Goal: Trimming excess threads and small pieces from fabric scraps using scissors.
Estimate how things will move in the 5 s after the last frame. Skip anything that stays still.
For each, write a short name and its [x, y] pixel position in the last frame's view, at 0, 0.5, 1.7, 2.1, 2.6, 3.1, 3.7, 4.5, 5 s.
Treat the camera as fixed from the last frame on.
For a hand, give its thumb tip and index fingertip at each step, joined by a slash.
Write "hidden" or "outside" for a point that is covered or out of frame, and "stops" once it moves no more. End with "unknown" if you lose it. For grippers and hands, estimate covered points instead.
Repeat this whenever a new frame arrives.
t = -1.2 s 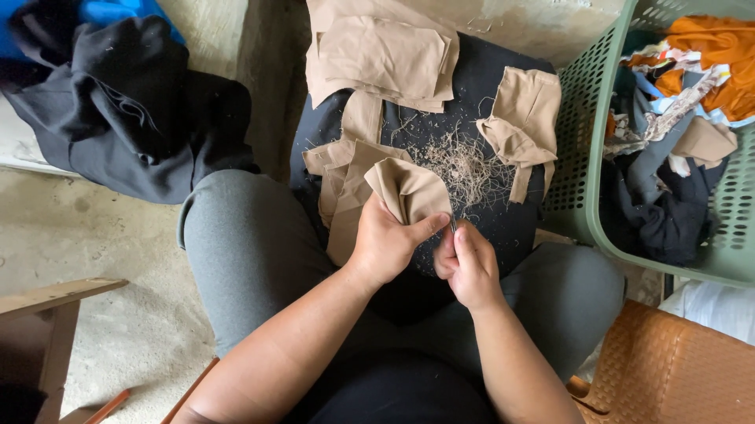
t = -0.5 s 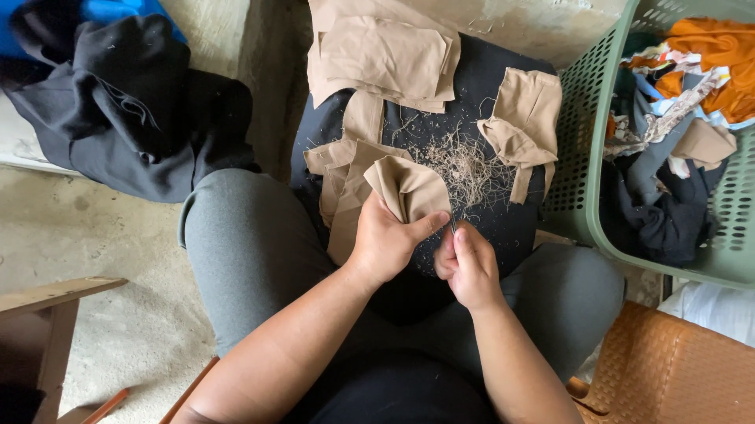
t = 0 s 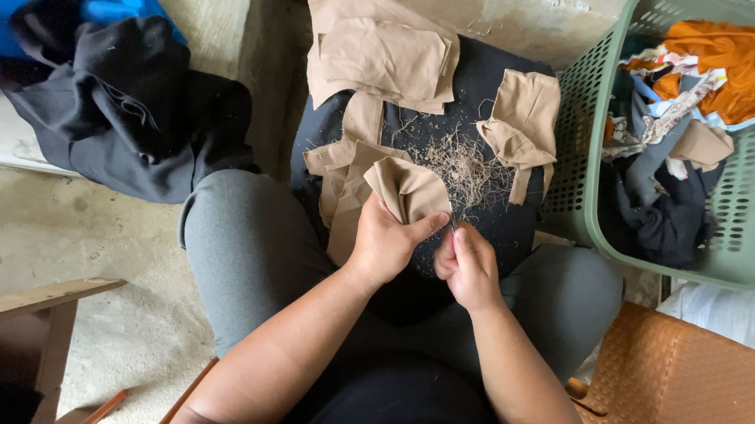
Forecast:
folded beige fabric piece: [410, 190] [413, 192] [414, 193] [419, 197] [420, 198] [421, 198] [421, 198] [435, 210] [435, 213]
small metal thread scissors: [454, 224] [456, 226] [455, 225] [459, 222] [460, 223] [460, 225] [462, 221] [509, 207] [490, 222]
left hand: [444, 218]/[415, 182] [445, 224]/[419, 189] [447, 223]/[422, 191] [452, 230]/[429, 198] [454, 229]/[429, 202] [453, 230]/[427, 207] [454, 228]/[427, 206] [467, 246]/[438, 220] [454, 219]/[439, 224]
right hand: [461, 229]/[447, 252] [465, 226]/[447, 250] [462, 228]/[449, 252] [468, 228]/[451, 252] [467, 228]/[451, 253] [466, 228]/[453, 252] [473, 227]/[454, 250] [482, 219]/[477, 210] [461, 231]/[461, 225]

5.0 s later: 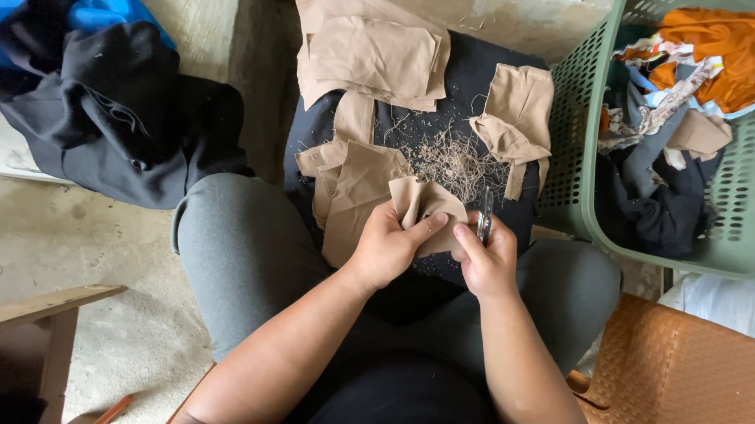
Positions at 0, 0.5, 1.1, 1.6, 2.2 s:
folded beige fabric piece: [428, 211] [418, 204] stops
small metal thread scissors: [485, 219] [470, 225] [461, 231] stops
left hand: [447, 217]/[432, 223] [421, 199]/[420, 206] [424, 203]/[415, 215] [423, 203]/[412, 217] [426, 201]/[387, 222]
right hand: [456, 228]/[455, 222] [479, 222]/[452, 229] [467, 223]/[453, 252] [463, 222]/[451, 247] [460, 224]/[460, 252]

